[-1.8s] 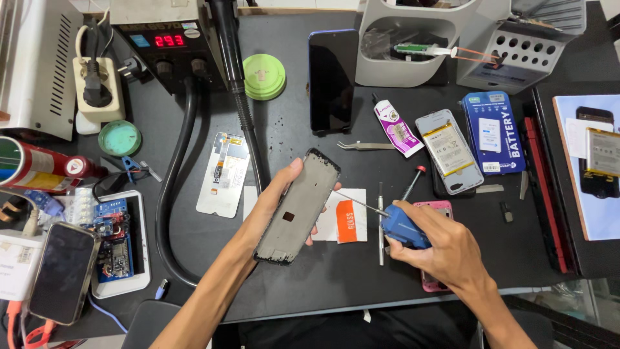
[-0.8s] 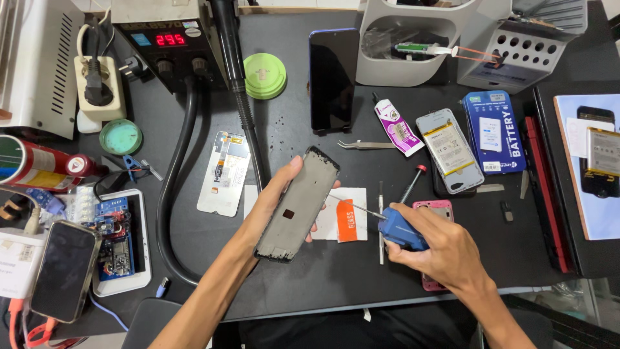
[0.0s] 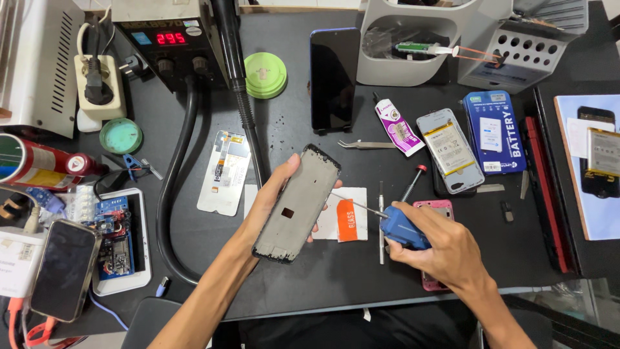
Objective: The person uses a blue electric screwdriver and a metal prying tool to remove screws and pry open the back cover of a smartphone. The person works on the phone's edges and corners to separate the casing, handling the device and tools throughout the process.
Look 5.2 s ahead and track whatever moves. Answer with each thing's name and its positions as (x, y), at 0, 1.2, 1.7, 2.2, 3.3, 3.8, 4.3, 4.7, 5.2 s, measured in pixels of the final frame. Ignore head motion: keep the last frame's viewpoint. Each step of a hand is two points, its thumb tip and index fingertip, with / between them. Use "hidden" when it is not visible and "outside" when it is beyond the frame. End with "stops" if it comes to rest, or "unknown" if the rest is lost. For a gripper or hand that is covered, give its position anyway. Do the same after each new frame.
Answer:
blue electric screwdriver: (403, 228) (402, 229) (400, 230) (397, 233) (396, 233) (395, 235) (401, 225) (409, 217) (412, 215)
right hand: (392, 241)/(398, 205) (391, 243)/(396, 206) (390, 245)/(396, 207) (385, 250)/(392, 209) (384, 251)/(392, 210) (385, 252)/(388, 214) (390, 240)/(397, 201) (396, 229)/(405, 190) (399, 228)/(407, 190)

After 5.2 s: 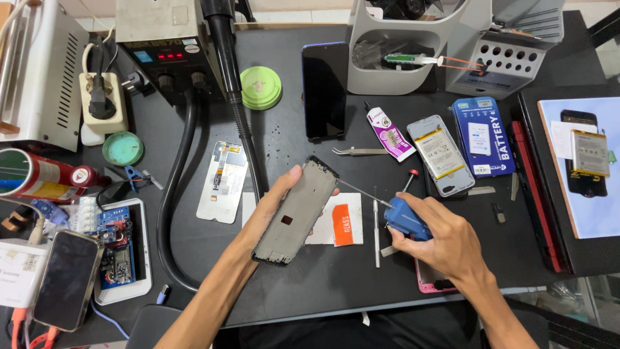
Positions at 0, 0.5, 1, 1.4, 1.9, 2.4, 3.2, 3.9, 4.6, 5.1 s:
gray smartphone frame with black edges: (295, 210) (295, 212) (295, 210) (294, 210) (291, 211) (281, 212) (227, 234) (169, 227) (289, 223) (288, 230)
blue electric screwdriver: (406, 219) (404, 222) (403, 223) (401, 224) (395, 227) (385, 227) (345, 222) (315, 221) (395, 232) (400, 235)
left hand: (296, 171)/(331, 186) (296, 171)/(330, 185) (296, 171)/(330, 188) (294, 169)/(329, 190) (289, 170)/(325, 187) (276, 172)/(315, 185) (213, 195)/(259, 200) (163, 187)/(150, 193) (274, 180)/(322, 193) (282, 188)/(326, 202)
right hand: (393, 233)/(400, 195) (392, 236)/(400, 197) (390, 238)/(398, 200) (390, 238)/(397, 200) (384, 241)/(391, 205) (375, 241)/(381, 203) (332, 238)/(333, 204) (305, 238)/(303, 201) (382, 246)/(389, 209) (388, 249)/(396, 212)

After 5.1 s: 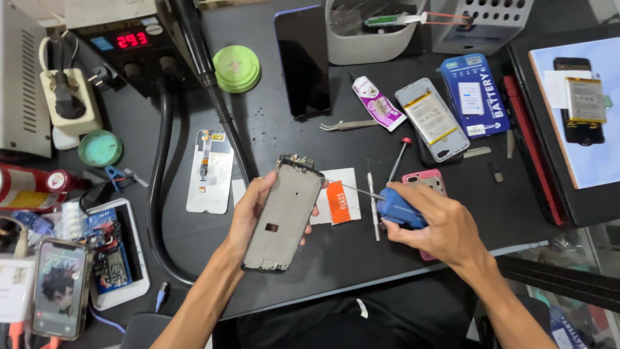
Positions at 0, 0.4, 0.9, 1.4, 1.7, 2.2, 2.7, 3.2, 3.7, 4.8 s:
gray smartphone frame with black edges: (283, 215) (284, 217) (285, 221) (302, 208) (300, 214) (299, 219) (298, 220) (298, 221) (297, 221) (286, 214)
blue electric screwdriver: (399, 208) (396, 212) (400, 210) (416, 206) (414, 206) (410, 210) (407, 213) (403, 217) (400, 216) (385, 225)
left hand: (272, 172)/(320, 183) (273, 173)/(317, 184) (270, 172)/(325, 182) (290, 160)/(342, 156) (289, 166)/(340, 162) (291, 169)/(341, 166) (291, 171)/(340, 167) (291, 171)/(339, 166) (291, 173)/(337, 166) (273, 171)/(321, 162)
right hand: (388, 224)/(394, 185) (388, 225)/(390, 188) (391, 226)/(395, 187) (405, 219)/(410, 180) (403, 220)/(409, 183) (399, 224)/(403, 186) (395, 230)/(399, 192) (395, 231)/(396, 195) (390, 231)/(393, 195) (377, 239)/(375, 204)

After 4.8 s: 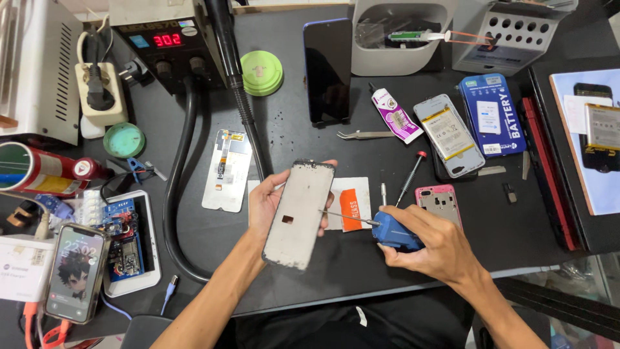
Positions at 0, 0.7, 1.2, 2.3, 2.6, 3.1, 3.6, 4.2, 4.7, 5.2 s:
gray smartphone frame with black edges: (299, 215) (292, 219) (317, 242) (305, 179) (309, 179) (309, 181) (307, 180) (306, 180) (307, 180) (302, 183)
blue electric screwdriver: (395, 233) (412, 211) (392, 204) (388, 221) (400, 220) (394, 222) (392, 224) (391, 224) (393, 223) (425, 209)
left hand: (290, 172)/(336, 166) (289, 168)/(337, 182) (328, 192)/(354, 225) (301, 180)/(316, 161) (289, 168)/(322, 176) (289, 170)/(319, 175) (288, 169)/(320, 175) (286, 168)/(318, 172) (285, 168)/(319, 172) (268, 171)/(317, 169)
right hand: (387, 246)/(386, 211) (401, 223)/(405, 186) (369, 215)/(371, 186) (376, 234)/(377, 209) (389, 234)/(395, 196) (386, 236)/(388, 200) (384, 240)/(386, 205) (385, 240)/(386, 205) (387, 237)/(388, 203) (406, 220)/(421, 184)

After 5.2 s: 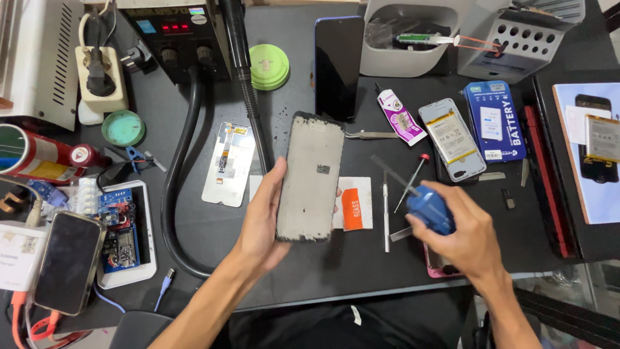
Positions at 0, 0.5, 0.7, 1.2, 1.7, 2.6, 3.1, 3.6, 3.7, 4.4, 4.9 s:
gray smartphone frame with black edges: (310, 177) (319, 207) (323, 204) (300, 160) (302, 163) (302, 160) (295, 159) (287, 156) (286, 156) (276, 155) (282, 158)
blue electric screwdriver: (429, 208) (443, 202) (444, 202) (392, 240) (391, 238) (389, 240) (393, 236) (383, 241) (381, 243) (398, 229) (404, 221)
left hand: (277, 163)/(325, 164) (269, 183)/(355, 196) (269, 186)/(354, 190) (269, 147)/(315, 152) (273, 150)/(318, 155) (273, 149)/(318, 154) (261, 150)/(314, 151) (253, 151)/(307, 148) (251, 151)/(307, 150) (300, 172)/(311, 153) (310, 176)/(292, 131)
right hand: (410, 219)/(426, 184) (422, 208)/(442, 175) (422, 208)/(442, 175) (381, 255)/(382, 215) (383, 252)/(383, 212) (380, 254)/(380, 215) (382, 251)/(384, 213) (372, 255)/(375, 219) (370, 259)/(372, 222) (382, 241)/(391, 203) (390, 236)/(398, 196)

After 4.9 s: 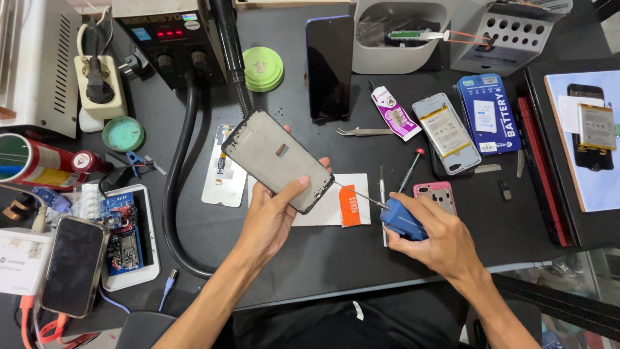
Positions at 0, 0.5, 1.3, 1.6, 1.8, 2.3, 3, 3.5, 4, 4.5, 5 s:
blue electric screwdriver: (402, 220) (399, 224) (400, 222) (399, 222) (398, 224) (395, 227) stops
right hand: (388, 235)/(395, 195) (386, 237)/(392, 199) (386, 236)/(395, 197) (387, 237)/(394, 199) (386, 238)/(391, 200) (382, 241)/(386, 204) stops

